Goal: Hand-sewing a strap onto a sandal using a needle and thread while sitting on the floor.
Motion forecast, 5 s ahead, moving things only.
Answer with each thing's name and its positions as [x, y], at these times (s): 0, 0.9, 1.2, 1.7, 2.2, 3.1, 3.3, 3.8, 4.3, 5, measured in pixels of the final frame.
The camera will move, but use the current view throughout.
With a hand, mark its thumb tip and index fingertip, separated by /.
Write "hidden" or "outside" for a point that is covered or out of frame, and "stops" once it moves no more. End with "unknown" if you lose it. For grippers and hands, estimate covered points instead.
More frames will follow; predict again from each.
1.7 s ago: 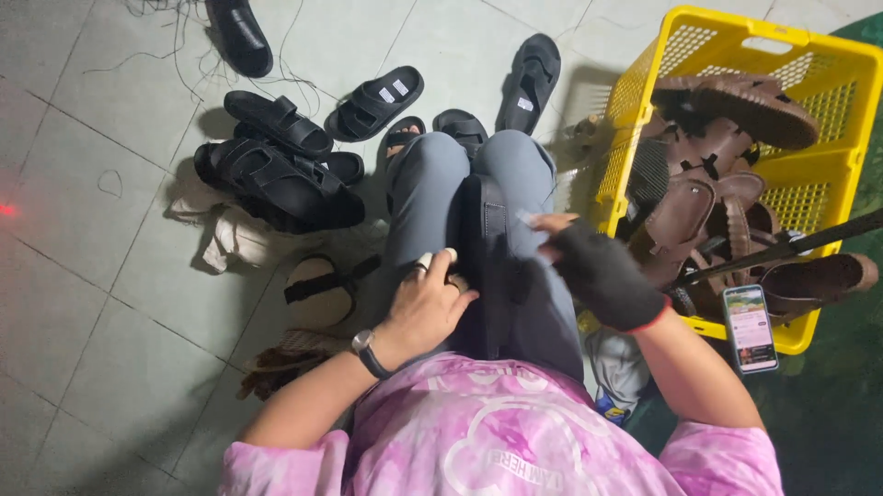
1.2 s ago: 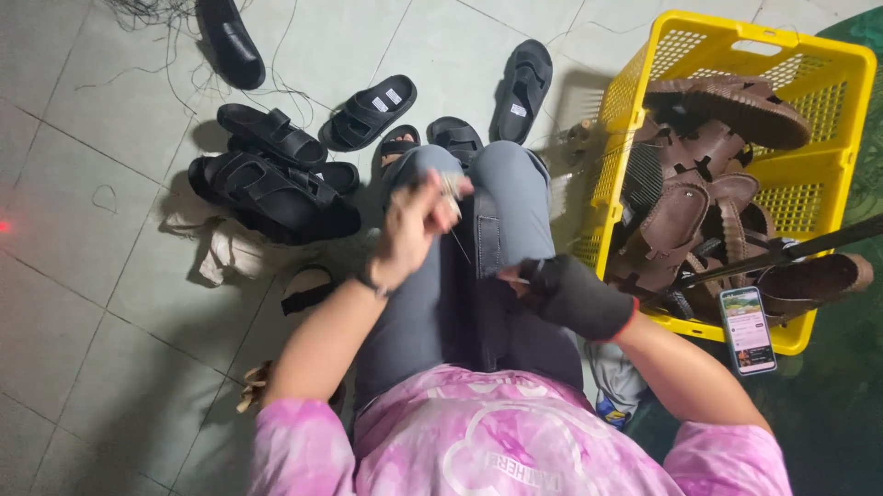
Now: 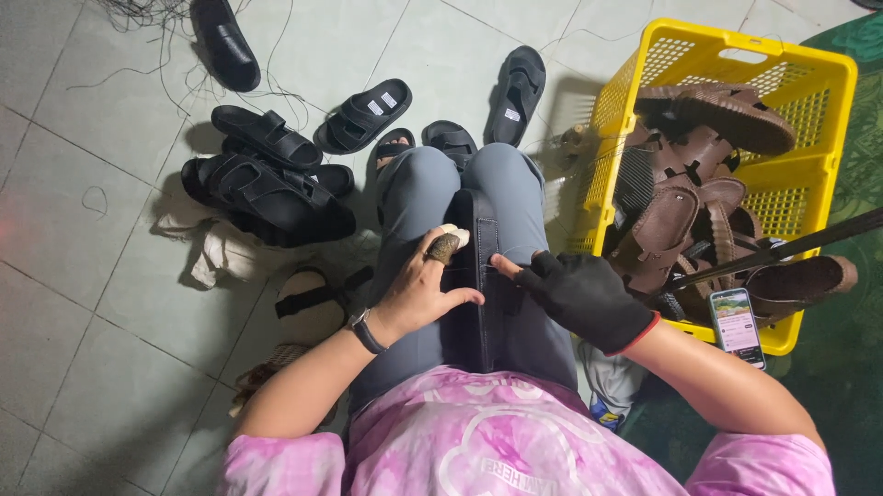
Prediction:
black sandal with stitched sole: [476, 278] [480, 277] [478, 280] [481, 279] [481, 279] [481, 270] [480, 269] [483, 246] [488, 258] [484, 259]
sewing awl needle: [493, 266] [491, 261] [489, 266] [486, 268] [531, 260] [510, 259] [514, 286] [495, 273] [509, 268] [511, 266]
thin sewing thread: hidden [470, 259] [470, 262] [468, 265] [507, 260] [517, 255] [530, 278] [523, 257] [539, 263] [504, 261]
left hand: [488, 300]/[465, 236] [475, 273]/[470, 250] [485, 288]/[467, 246] [462, 272]/[463, 256] [457, 278]/[461, 254] [499, 283]/[482, 236] [498, 278]/[483, 237] [502, 292]/[490, 284] [496, 293]/[484, 291] [494, 296]/[485, 290]
right hand: [531, 288]/[509, 267] [512, 291]/[503, 261] [515, 284]/[497, 266] [503, 287]/[492, 250] [571, 285]/[536, 244] [498, 281]/[515, 266] [508, 294]/[508, 294] [499, 292]/[498, 255] [533, 288]/[521, 273] [536, 289]/[528, 280]

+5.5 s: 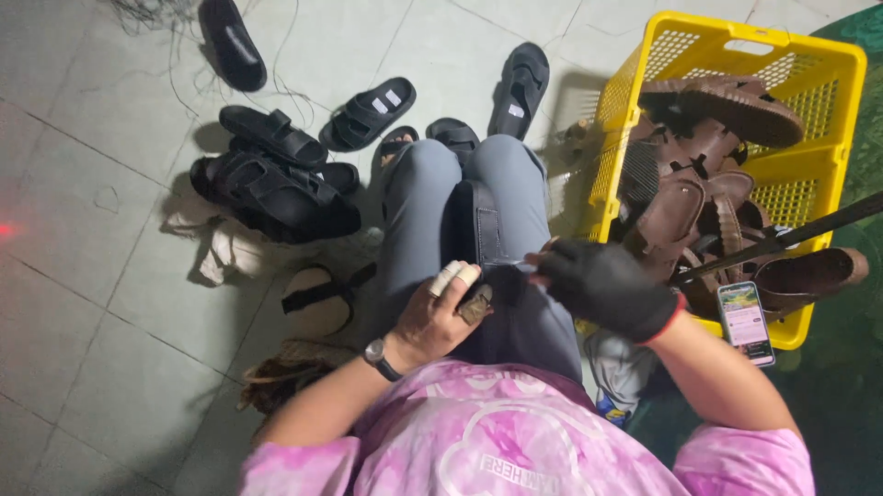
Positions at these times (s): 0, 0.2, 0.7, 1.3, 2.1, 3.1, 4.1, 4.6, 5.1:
black sandal with stitched sole: [483, 259] [479, 263] [502, 256] [487, 271] [487, 271] [478, 274] [481, 275] [490, 265] [490, 261]
sewing awl needle: [517, 263] [509, 264] [549, 267] [508, 248] [521, 248] [492, 265] [529, 262] [530, 263] [573, 170]
thin sewing thread: [505, 263] [496, 262] [477, 264] [470, 260] hidden [516, 238] [503, 262] [511, 259] [488, 261]
left hand: [489, 301]/[487, 291] [468, 303]/[475, 297] [475, 307]/[493, 289] [481, 276]/[451, 281] [388, 171]/[379, 145] [492, 287]/[468, 223] [475, 272]/[470, 256] [495, 263]/[482, 267] [494, 275]/[484, 279]
right hand: [550, 279]/[542, 271] [534, 285]/[528, 273] [567, 286]/[564, 264] [526, 283]/[514, 223] [541, 269]/[524, 234] [515, 288]/[497, 252] [571, 288]/[539, 253] [548, 271]/[546, 254] [593, 184]/[598, 156]

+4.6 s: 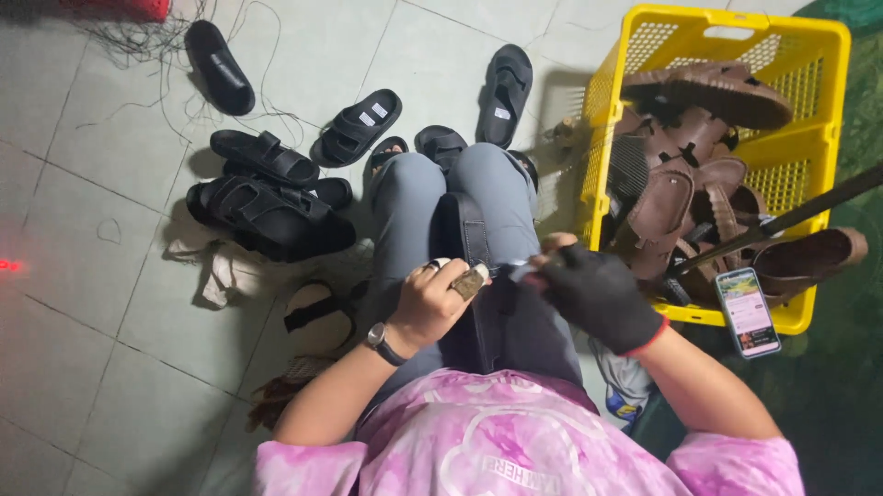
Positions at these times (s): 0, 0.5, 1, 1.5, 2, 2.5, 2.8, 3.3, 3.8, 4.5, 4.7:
black sandal with stitched sole: [477, 276] [477, 271] [472, 287] [472, 287] [472, 287] [467, 291] [466, 294] [471, 292] [471, 292] [462, 289] [463, 287]
sewing awl needle: [519, 270] [555, 174] [495, 241] [487, 276] [481, 262] [476, 265] [476, 268] [477, 263] [474, 264] [511, 280] [492, 269]
thin sewing thread: [499, 267] [477, 270] [455, 274] hidden hidden hidden hidden [459, 278] [454, 263] [501, 264] [481, 269]
left hand: [482, 273]/[469, 278] [482, 285]/[471, 290] [456, 285]/[439, 293] [420, 135]/[448, 171] [474, 279]/[453, 222] [475, 293]/[448, 236] [477, 296]/[449, 238] [462, 288]/[439, 288] [454, 276]/[443, 259] [475, 291]/[465, 287] [464, 289]/[458, 299]
right hand: [538, 277]/[534, 260] [576, 186]/[578, 159] [522, 268]/[501, 210] [500, 284]/[485, 274] [511, 278]/[484, 253] [511, 281]/[487, 266] [515, 286]/[484, 265] [493, 288]/[488, 261] [492, 302]/[483, 252] [515, 300]/[512, 280] [514, 287]/[506, 275]

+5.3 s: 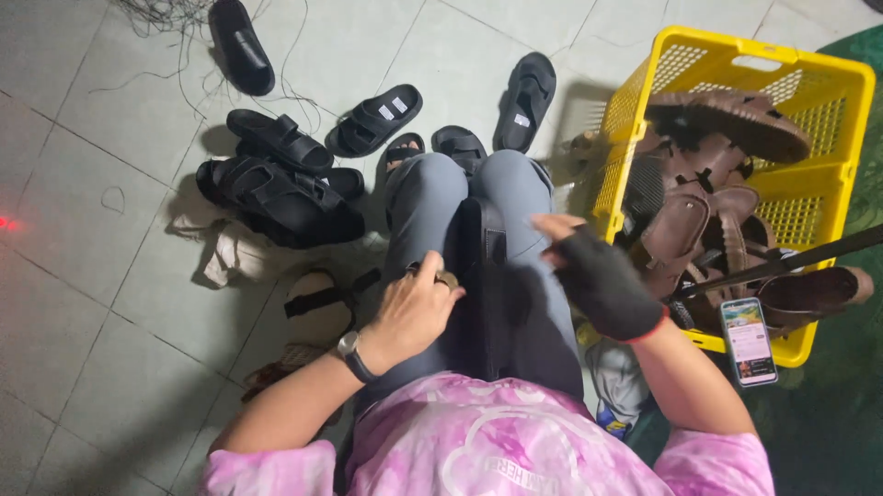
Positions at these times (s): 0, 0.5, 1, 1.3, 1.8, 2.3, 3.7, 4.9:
black sandal with stitched sole: [484, 285] [484, 285] [484, 285] [478, 298] [476, 302] [484, 304] stops
sewing awl needle: [535, 227] [510, 285] [497, 268] [494, 266] [489, 274] [493, 269] [671, 136] [497, 260]
left hand: [463, 291]/[438, 293] [454, 146]/[470, 170] [453, 248]/[449, 219] [491, 298]/[464, 238] [492, 305]/[467, 238] [465, 277]/[472, 265] [489, 305]/[467, 286] [479, 259]/[460, 209]
right hand: [550, 258]/[542, 214] [520, 297]/[513, 289] [525, 291]/[506, 261] [525, 288]/[521, 280] [521, 291]/[491, 261] [514, 286]/[503, 261] [662, 182]/[677, 171] [528, 278]/[504, 248]

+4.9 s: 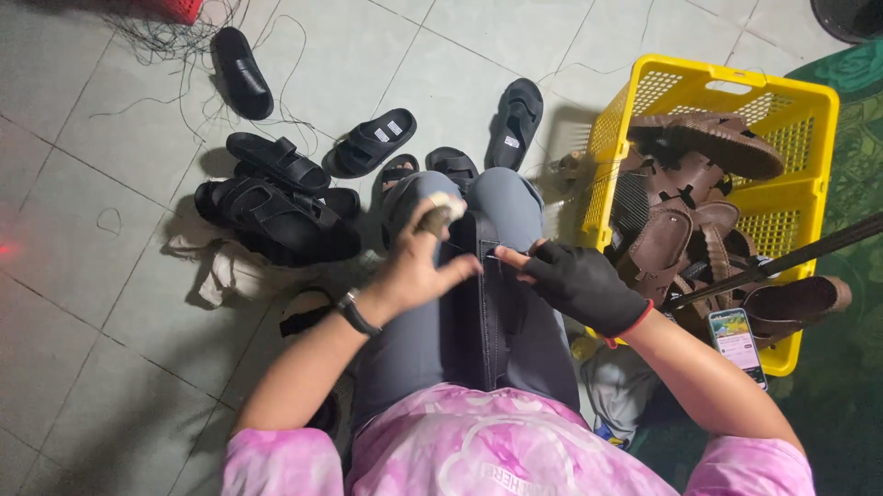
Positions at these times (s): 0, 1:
left hand: [476, 256]/[457, 207] [497, 298]/[469, 234]

